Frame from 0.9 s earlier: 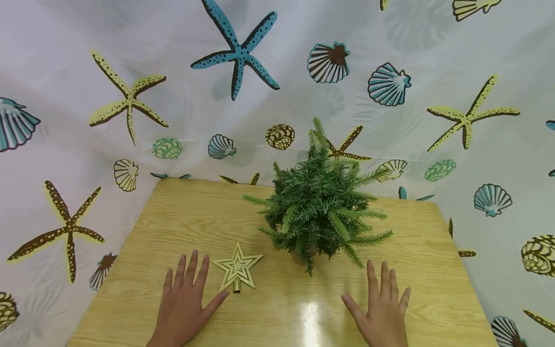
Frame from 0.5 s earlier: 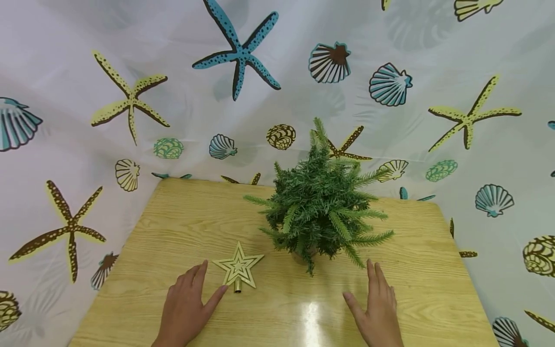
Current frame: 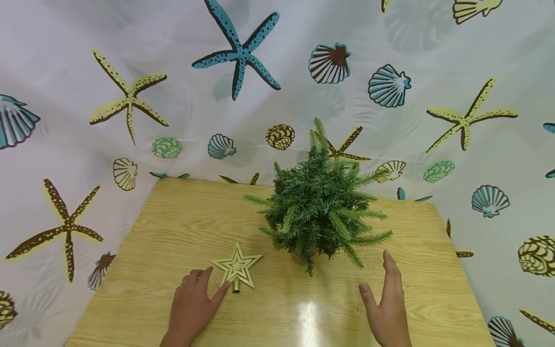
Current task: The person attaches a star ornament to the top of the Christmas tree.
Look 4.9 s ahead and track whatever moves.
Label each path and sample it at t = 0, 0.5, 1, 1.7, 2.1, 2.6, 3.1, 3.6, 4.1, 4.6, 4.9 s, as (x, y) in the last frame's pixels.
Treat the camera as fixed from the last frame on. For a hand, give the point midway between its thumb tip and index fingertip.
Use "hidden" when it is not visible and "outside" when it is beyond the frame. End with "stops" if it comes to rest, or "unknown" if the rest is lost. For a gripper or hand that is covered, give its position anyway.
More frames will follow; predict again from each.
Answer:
gold star tree topper: (237, 266) (237, 266) (236, 265) (237, 265) (236, 266) (236, 270) (242, 274) (238, 268) (218, 250) (199, 221) (204, 199)
left hand: (214, 265) (219, 265) (221, 267) (223, 269) (224, 272) (222, 276) (227, 277) (223, 272) (210, 257) (197, 233) (203, 216)
right hand: (349, 254) (356, 243) (361, 229) (354, 205) (349, 195) (335, 177) (324, 172) (315, 183) (313, 191) stops

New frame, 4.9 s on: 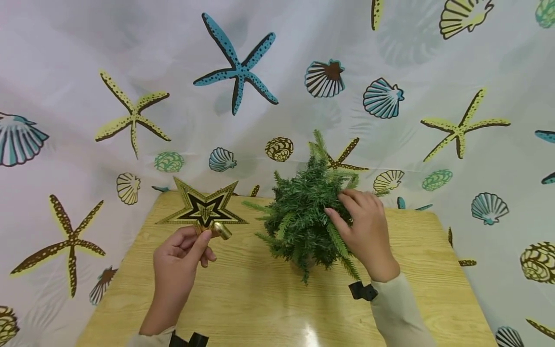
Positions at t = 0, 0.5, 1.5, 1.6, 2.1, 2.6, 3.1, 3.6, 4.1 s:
gold star tree topper: (205, 209) (243, 181) (316, 151) (320, 151) (339, 154) (344, 161) (343, 165) (342, 167) (340, 167)
left hand: (203, 226) (233, 202) (292, 174) (297, 173) (310, 172) (313, 175) (313, 182) stops

